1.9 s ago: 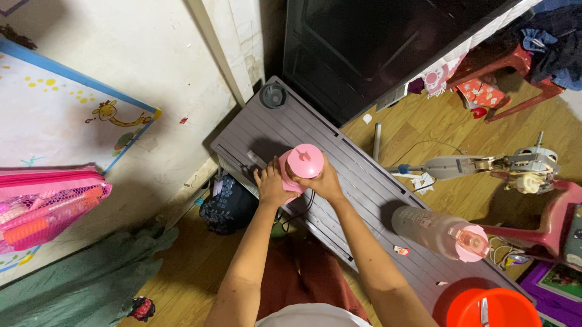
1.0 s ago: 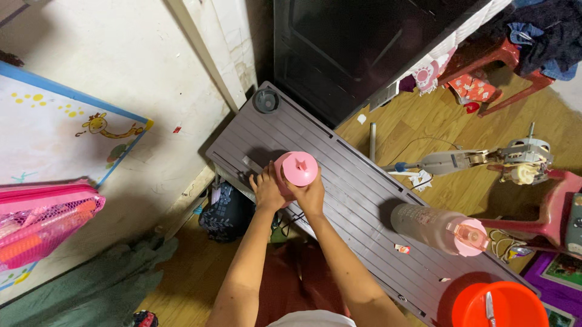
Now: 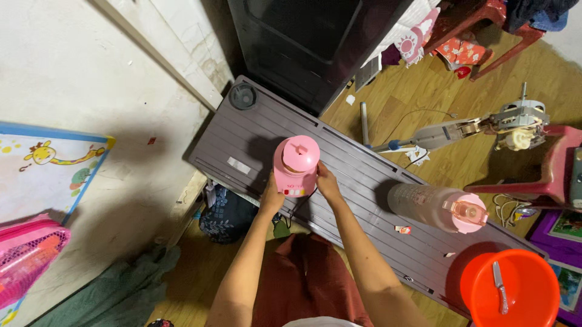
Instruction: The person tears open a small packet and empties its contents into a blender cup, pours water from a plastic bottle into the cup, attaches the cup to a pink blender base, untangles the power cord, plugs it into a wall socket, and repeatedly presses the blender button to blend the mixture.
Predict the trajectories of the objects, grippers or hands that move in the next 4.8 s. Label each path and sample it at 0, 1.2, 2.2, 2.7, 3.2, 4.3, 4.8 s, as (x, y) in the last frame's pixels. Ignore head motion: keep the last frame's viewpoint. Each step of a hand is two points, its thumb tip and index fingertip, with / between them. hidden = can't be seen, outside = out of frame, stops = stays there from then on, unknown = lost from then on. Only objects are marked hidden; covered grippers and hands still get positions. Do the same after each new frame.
pink blender base: (295, 180) (310, 186) stops
blender cup with pink lid: (299, 156) (313, 161) stops
black power cord with plug: (291, 212) (348, 209) (393, 227) (482, 246) (430, 231) (481, 206) (483, 205)
left hand: (280, 191)/(273, 168) (342, 211)/(339, 217) (382, 209)/(394, 212) (401, 218)/(392, 207) (399, 193)/(400, 206) (426, 241)/(425, 237) (382, 258)/(381, 225)
right hand: (315, 175)/(314, 157) (334, 248)/(333, 226) (383, 227)/(365, 207) (446, 195)/(438, 223) (445, 178)/(413, 178) (446, 186)/(428, 191) (448, 182)/(433, 187)

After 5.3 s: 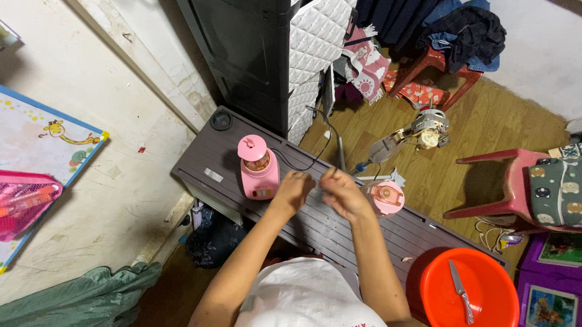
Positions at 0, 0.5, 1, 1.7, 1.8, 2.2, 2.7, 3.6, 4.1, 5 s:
black power cord with plug: (337, 150) (362, 167) (357, 172) (357, 172) (357, 172) (351, 175) (348, 177) (342, 180) (335, 181) (335, 185)
left hand: (308, 188)/(313, 186) (325, 197)/(326, 194) (309, 221)/(312, 202) (277, 248)/(275, 240) (272, 259)/(277, 253) (268, 276)/(270, 274) (284, 257)/(292, 255) (292, 232)/(295, 216) (293, 235)/(297, 222) (292, 233)/(293, 216)
right hand: (320, 188)/(318, 187) (335, 197)/(336, 199) (338, 192)/(336, 197) (338, 195)/(335, 199) (337, 196)/(335, 200) (330, 199)/(331, 204) (325, 206)/(325, 208) (311, 208)/(316, 213) (308, 214)/(311, 217) (309, 210)/(309, 214)

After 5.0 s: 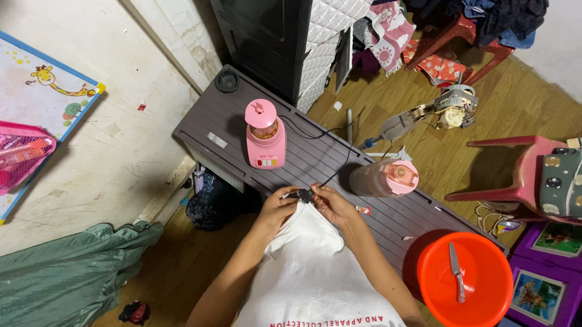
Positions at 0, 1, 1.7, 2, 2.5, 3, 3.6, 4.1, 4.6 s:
black power cord with plug: (345, 163) (354, 166) (358, 161) (360, 157) (357, 157) (372, 142) (381, 151) (357, 139) (345, 81)
left hand: (297, 207)/(298, 190) (289, 199)/(290, 191) (287, 205)/(290, 195) (270, 207)/(263, 213) (251, 224)/(249, 218) (288, 209)/(288, 202) (321, 216)/(324, 208) (296, 218)/(297, 209) (236, 170)/(234, 163)
right hand: (315, 186)/(315, 190) (315, 190)/(316, 195) (325, 182)/(325, 186) (330, 175)/(334, 182) (335, 187)/(346, 186) (346, 167)/(366, 153) (347, 175)/(350, 162) (350, 148)/(364, 138) (355, 82)/(356, 70)

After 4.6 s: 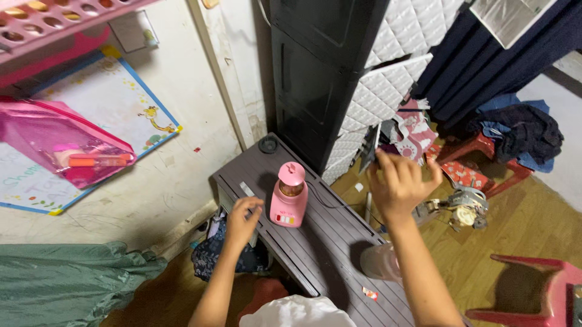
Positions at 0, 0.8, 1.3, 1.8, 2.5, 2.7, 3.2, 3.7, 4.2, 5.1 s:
black power cord with plug: (370, 156) outside outside outside outside outside outside outside (345, 62) (345, 135)
left hand: (260, 209)/(261, 203) (234, 37)/outside outside outside outside outside outside (227, 27)/(225, 6) (234, 78)/(235, 75) (229, 207)/(217, 202)
right hand: (378, 158)/(381, 150) outside outside outside outside outside outside outside (343, 51)/(350, 33) (394, 197)/(405, 189)

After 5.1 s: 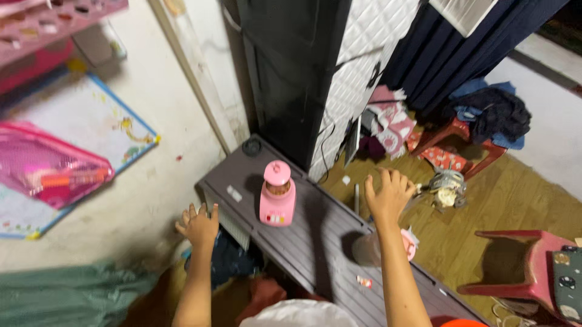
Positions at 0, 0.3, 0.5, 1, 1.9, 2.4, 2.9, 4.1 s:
left hand: (216, 210)/(204, 206) (244, 230)/(235, 216) (268, 209)/(251, 183) (283, 188)/(276, 168) (281, 189)/(276, 168) (281, 190)/(278, 169) (280, 188)/(278, 167) (276, 176)/(282, 168)
right hand: (369, 178)/(378, 170) (332, 208)/(340, 194) (308, 226)/(313, 210) (281, 224)/(297, 204) (279, 218)/(299, 201) stops

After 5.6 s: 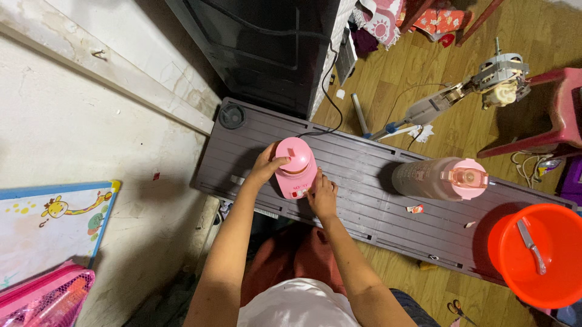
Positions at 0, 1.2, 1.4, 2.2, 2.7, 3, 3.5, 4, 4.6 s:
right hand: (305, 194)/(321, 168) (306, 193)/(320, 169) (306, 193)/(319, 169) (307, 192)/(319, 170) (307, 192)/(318, 172) (305, 195)/(317, 172) (313, 188)/(321, 165) (304, 174)/(306, 148) (304, 173)/(305, 147)

